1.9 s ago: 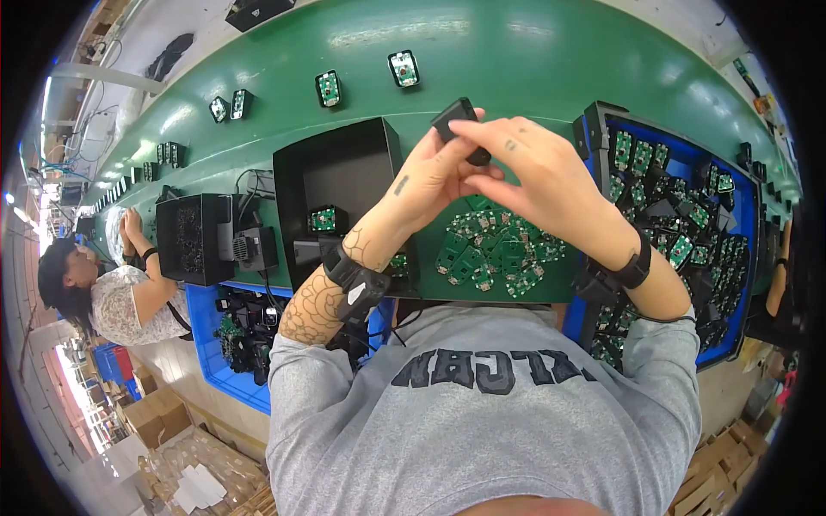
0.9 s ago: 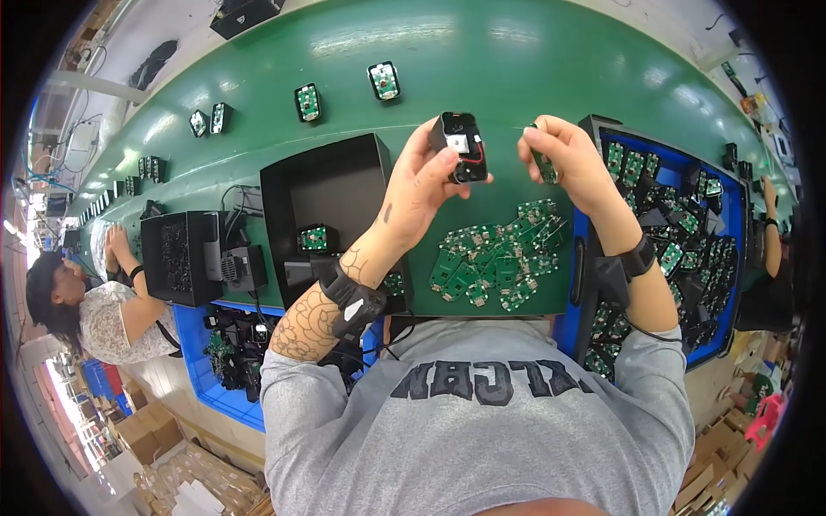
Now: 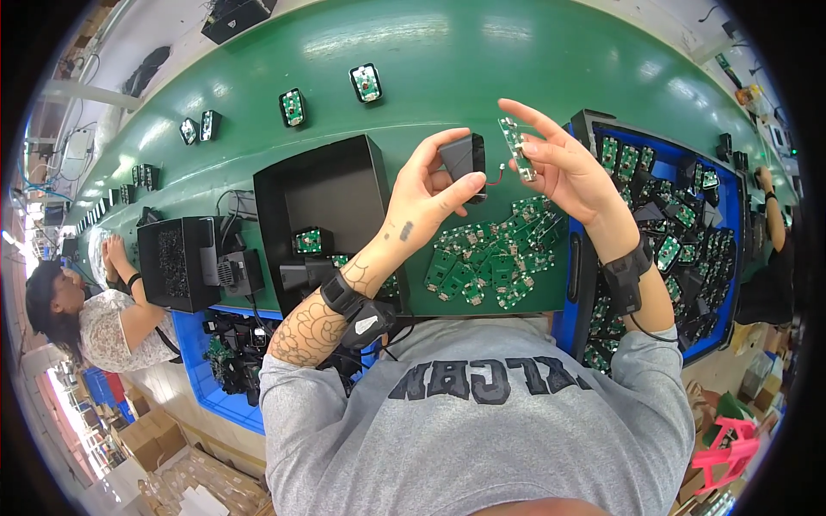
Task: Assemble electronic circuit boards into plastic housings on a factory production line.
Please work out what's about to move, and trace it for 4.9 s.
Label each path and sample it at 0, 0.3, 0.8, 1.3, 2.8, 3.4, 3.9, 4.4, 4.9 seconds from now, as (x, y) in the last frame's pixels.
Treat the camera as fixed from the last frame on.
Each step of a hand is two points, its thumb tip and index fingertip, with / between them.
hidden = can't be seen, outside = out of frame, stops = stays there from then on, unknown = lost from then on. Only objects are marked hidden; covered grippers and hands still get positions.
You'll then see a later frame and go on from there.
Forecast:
black plastic housing: (463, 165) (466, 168) (471, 169) (476, 167) (491, 174) (478, 178) (474, 173) (485, 192) (477, 180)
green circuit board: (516, 147) (511, 163) (494, 176) (495, 177) (491, 173) (480, 178) (474, 172) (485, 192) (477, 180)
left hand: (481, 179)/(464, 135) (484, 180)/(465, 135) (471, 170)/(466, 129) (466, 164)/(474, 127) (489, 196)/(478, 136) (483, 195)/(462, 146) (494, 194)/(476, 145) (482, 197)/(469, 164) (471, 188)/(455, 157)
right hand: (527, 147)/(502, 113) (518, 153)/(495, 130) (507, 160)/(490, 139) (507, 165)/(493, 145) (500, 169)/(485, 133) (498, 167)/(489, 127) (492, 189)/(494, 178) (509, 185)/(508, 181) (505, 192)/(496, 175)

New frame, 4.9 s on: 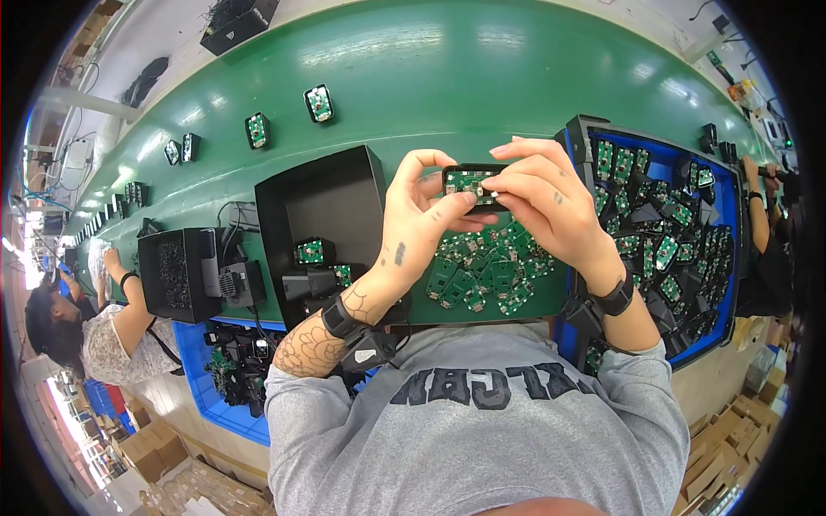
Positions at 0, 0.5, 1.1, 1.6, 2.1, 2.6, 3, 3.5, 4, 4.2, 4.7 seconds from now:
black plastic housing: (475, 187) (475, 184) (473, 180) (476, 182) (475, 186) (477, 189) (465, 171) (463, 203) (463, 183) (479, 158) (444, 142)
green circuit board: (475, 187) (475, 184) (476, 182) (480, 186) hidden hidden hidden (463, 203) (464, 181) (486, 154) (458, 138)
left hand: (469, 195)/(453, 165) (470, 192)/(449, 161) (467, 196)/(444, 161) (471, 199)/(449, 163) (479, 205)/(456, 170) (484, 210)/(461, 177) (476, 192)/(454, 161) (449, 197)/(453, 193) (467, 190)/(442, 167) (462, 181)/(434, 158) (397, 183)/(364, 147)
right hand: (503, 199)/(494, 182) (504, 195)/(498, 189) (500, 196)/(502, 197) (499, 192)/(506, 196) (502, 197)/(503, 197) (501, 199)/(500, 200) (495, 185)/(493, 179) (512, 219)/(492, 204) (498, 186)/(500, 180) (490, 187)/(484, 180) (458, 183)/(431, 150)

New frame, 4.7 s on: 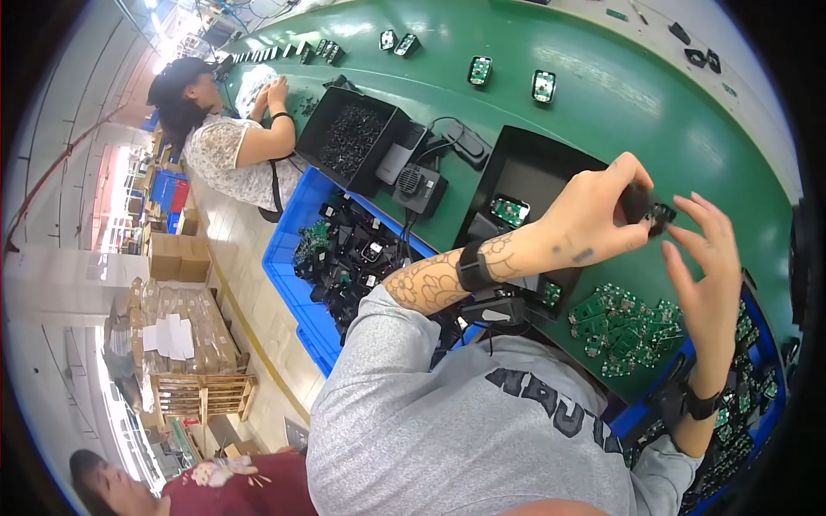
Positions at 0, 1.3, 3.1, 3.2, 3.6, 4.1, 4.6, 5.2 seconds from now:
black plastic housing: (648, 212) (655, 155) stops
green circuit board: (659, 217) (656, 155) stops
small white marker pen: hidden hidden (644, 14) (644, 14) (644, 14) (644, 14) (651, 29) hidden
left hand: (641, 220)/(639, 177) (389, 281)/(368, 267) (416, 251)/(421, 253) (403, 278)/(410, 257) (685, 62)/(687, 40) (655, 39)/(642, 17) (646, 30)/(642, 24) (585, 48)/(610, 48)
right hand: (675, 254)/(678, 219) (680, 217)/(681, 188) (645, 303)/(645, 287) (647, 268)/(645, 250) (667, 251)/(666, 243) (662, 274)/(666, 273) (663, 279)/(667, 279) (675, 239)/(672, 237)

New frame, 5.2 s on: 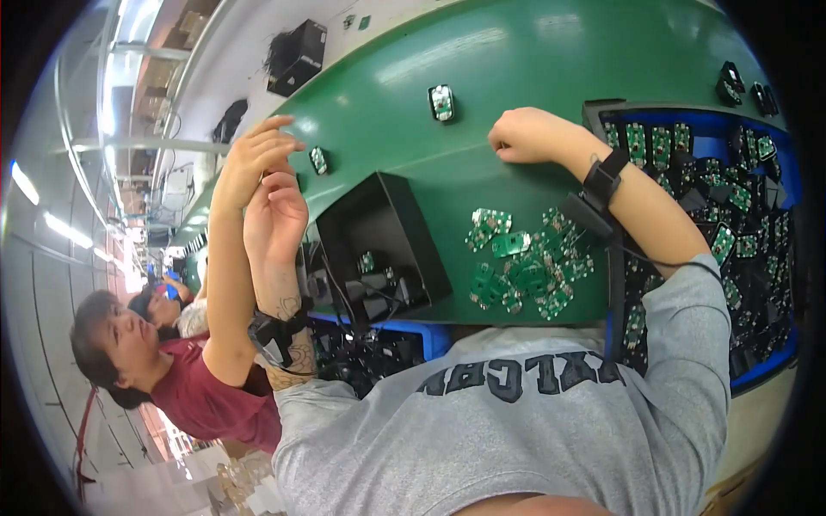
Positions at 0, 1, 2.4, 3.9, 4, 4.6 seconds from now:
black plastic housing: hidden (394, 396) (452, 180) (470, 192) (469, 191) (477, 178)
green circuit board: hidden (486, 208) (500, 148) (470, 192) (469, 191) (475, 177)
left hand: (256, 160)/(270, 136) (405, 390)/(389, 386) (474, 211)/(442, 153) (488, 223)/(476, 161) (488, 223)/(476, 161) (477, 198)/(461, 143)
right hand: (504, 150)/(505, 150) (496, 191)/(483, 187) (506, 142)/(495, 142) (496, 183)/(478, 172) (494, 182)/(478, 172) (480, 183)/(475, 164)

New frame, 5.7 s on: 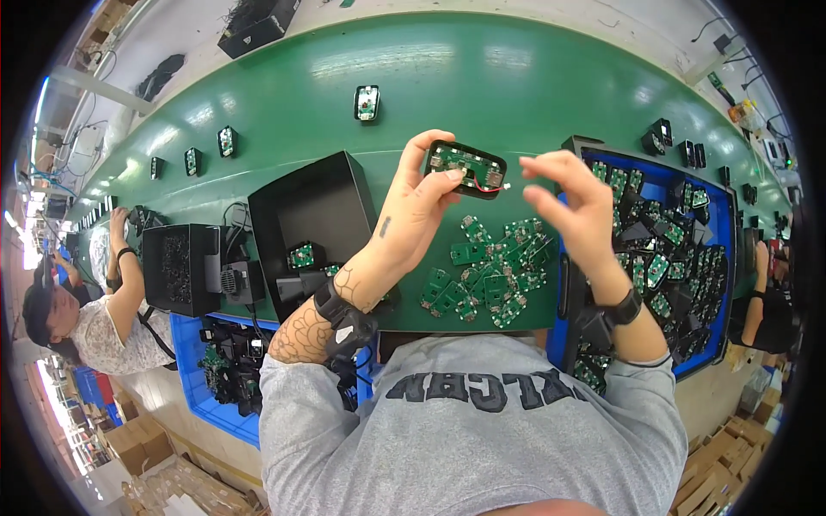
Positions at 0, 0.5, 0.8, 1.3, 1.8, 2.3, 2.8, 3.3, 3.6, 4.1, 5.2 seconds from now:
black plastic housing: (466, 169) (484, 186) (487, 197) (480, 187) (473, 187) (467, 185) (470, 201) (470, 186) (461, 178) (472, 182) (352, 116)
green circuit board: (466, 169) (484, 186) (486, 197) (480, 187) (475, 189) (472, 195) (469, 201) (477, 187) (468, 179) (479, 184) (352, 115)
left hand: (459, 177)/(452, 139) (481, 201)/(464, 167) (488, 203)/(492, 168) (474, 200)/(475, 158) (472, 205)/(473, 160) (473, 209)/(470, 162) (455, 196)/(473, 197) (468, 206)/(466, 161) (463, 196)/(455, 150) (473, 202)/(464, 155) (349, 101)/(355, 71)
right hand: (526, 197)/(519, 161) (518, 191)/(510, 185) (519, 195)/(506, 193) (506, 206)/(512, 206) (504, 204)/(507, 204) (494, 198)/(492, 195) (518, 219)/(498, 206) (500, 201)/(502, 194) (484, 196)/(481, 179) (494, 197)/(493, 187) (478, 177)/(480, 173)

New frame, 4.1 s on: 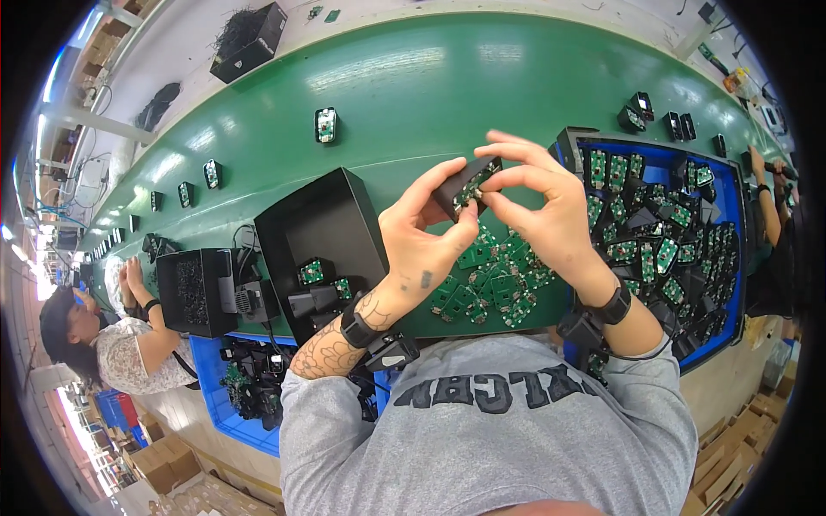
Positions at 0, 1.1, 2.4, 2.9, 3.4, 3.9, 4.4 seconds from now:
black plastic housing: (467, 187) (346, 133) stops
green circuit board: (475, 188) (346, 132) stops
black plastic housing: hidden hidden hidden (280, 397) (371, 201) (470, 194) (484, 203)
green circuit board: hidden hidden hidden (485, 238) (473, 189) (522, 192) (535, 173)
left hand: (472, 206)/(458, 160) (345, 116)/(348, 86) (313, 398)/(294, 395) (290, 393)/(269, 391) (371, 239)/(344, 174) (445, 185)/(474, 161) (478, 215)/(478, 172)
right hand: (492, 199)/(490, 189) (479, 179)/(481, 175) (482, 223)/(481, 207) (488, 237)/(484, 225) (482, 182)/(465, 156) (540, 176)/(524, 153) (564, 184)/(548, 151)

